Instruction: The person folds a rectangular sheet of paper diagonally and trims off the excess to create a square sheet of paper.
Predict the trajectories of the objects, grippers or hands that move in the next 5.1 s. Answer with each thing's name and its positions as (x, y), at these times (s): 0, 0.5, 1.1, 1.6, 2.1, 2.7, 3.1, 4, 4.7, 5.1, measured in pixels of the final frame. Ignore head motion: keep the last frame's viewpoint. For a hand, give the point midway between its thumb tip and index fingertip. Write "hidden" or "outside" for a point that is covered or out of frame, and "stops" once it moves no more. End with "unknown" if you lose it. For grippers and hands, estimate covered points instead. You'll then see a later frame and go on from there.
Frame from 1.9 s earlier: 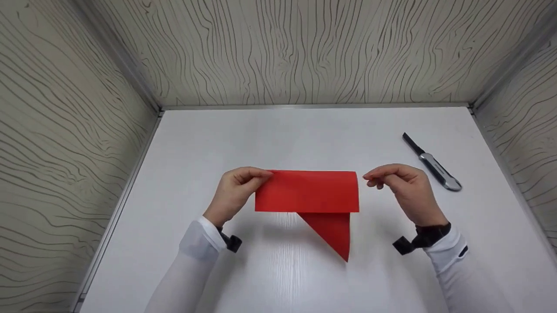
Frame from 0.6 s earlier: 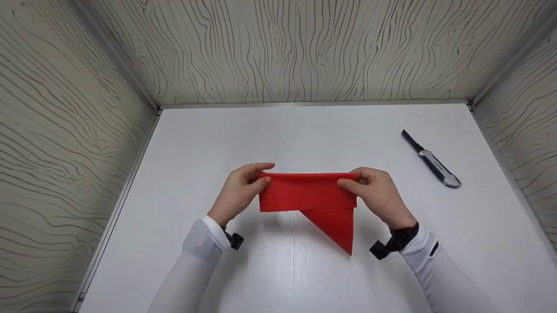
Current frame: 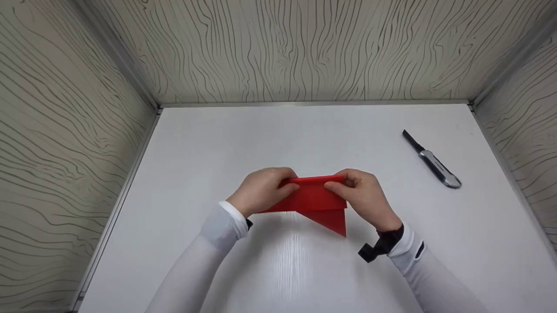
left hand: (303, 194) (309, 193) (310, 195) (311, 196) (311, 197) (312, 198) (324, 190) (329, 187) (326, 191) (322, 193)

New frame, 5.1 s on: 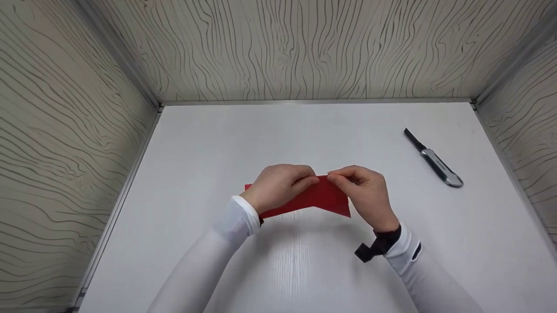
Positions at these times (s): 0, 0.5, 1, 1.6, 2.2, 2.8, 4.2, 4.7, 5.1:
red folded paper: (309, 197) (309, 199) (309, 195) (309, 192) (312, 188) (314, 186) (342, 171) (316, 187) (313, 187)
left hand: (322, 191) (322, 192) (320, 191) (319, 192) (316, 190) (309, 190) (277, 166) (335, 180) (325, 183)
right hand: (336, 184) (336, 185) (339, 184) (337, 186) (341, 185) (346, 184) (384, 175) (341, 182) (343, 181)

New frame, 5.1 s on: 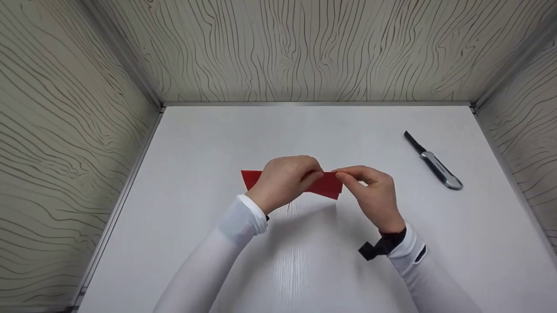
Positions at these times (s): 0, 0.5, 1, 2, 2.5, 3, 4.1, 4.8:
red folded paper: (314, 187) (320, 188) (316, 186) (316, 186) (318, 184) (325, 182) (330, 185) (329, 192)
left hand: (326, 183) (333, 185) (324, 185) (318, 188) (314, 187) (306, 185) (292, 185) (286, 183)
right hand: (344, 182) (338, 186) (345, 182) (347, 184) (352, 183) (359, 180) (372, 178) (373, 178)

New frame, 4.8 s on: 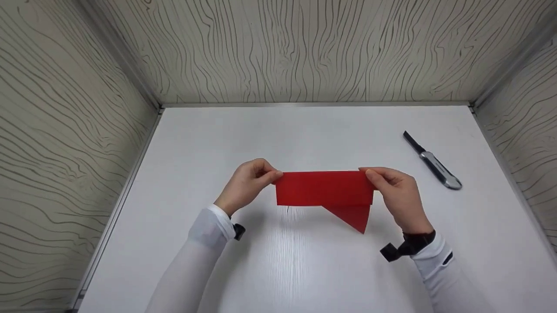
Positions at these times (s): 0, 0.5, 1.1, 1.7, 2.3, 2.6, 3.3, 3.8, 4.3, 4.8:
red folded paper: (329, 193) (322, 208) (318, 215) (317, 218) (317, 212) (316, 212) (310, 206) (309, 200) (313, 198) (314, 198)
left hand: (286, 184) (281, 192) (280, 199) (281, 197) (334, 245) (334, 243) (324, 237) (316, 229) (315, 221) (316, 221)
right hand: (372, 179) (360, 191) (353, 203) (352, 205) (352, 204) (346, 217) (345, 227) (341, 235) (335, 239) (351, 220)

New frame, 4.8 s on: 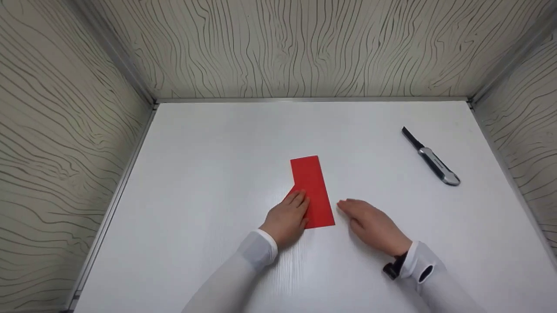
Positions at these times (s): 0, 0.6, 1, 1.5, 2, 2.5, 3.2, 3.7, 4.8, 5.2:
red folded paper: (312, 195) (312, 194) (312, 194) (312, 194) (312, 194) (312, 194) (312, 194) (312, 194) (299, 195) (300, 193)
silver and black utility knife: (432, 158) (432, 158) (430, 156) (421, 161) (394, 175) (372, 190) (372, 193) (371, 194) (366, 214) (366, 215)
right hand: (350, 217) (426, 168) (428, 170) (418, 177) (392, 194) (372, 212) (378, 203) (378, 205) (371, 226) (371, 226)

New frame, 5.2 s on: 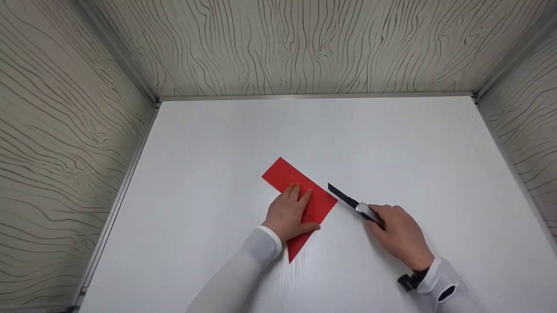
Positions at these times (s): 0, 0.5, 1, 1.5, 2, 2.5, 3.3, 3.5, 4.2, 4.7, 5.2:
red folded paper: (303, 190) (304, 190) (304, 191) (305, 190) (305, 190) (310, 193) (309, 194) (309, 194) (309, 195) (308, 195) (312, 197)
silver and black utility knife: (368, 212) (369, 213) (375, 215) (369, 220) (361, 212) (360, 211) (357, 215) (358, 216) (363, 212) (363, 213) (355, 213)
right hand: (374, 223) (375, 224) (380, 223) (377, 227) (369, 218) (367, 218) (365, 223) (365, 223) (370, 220) (370, 220) (362, 221)

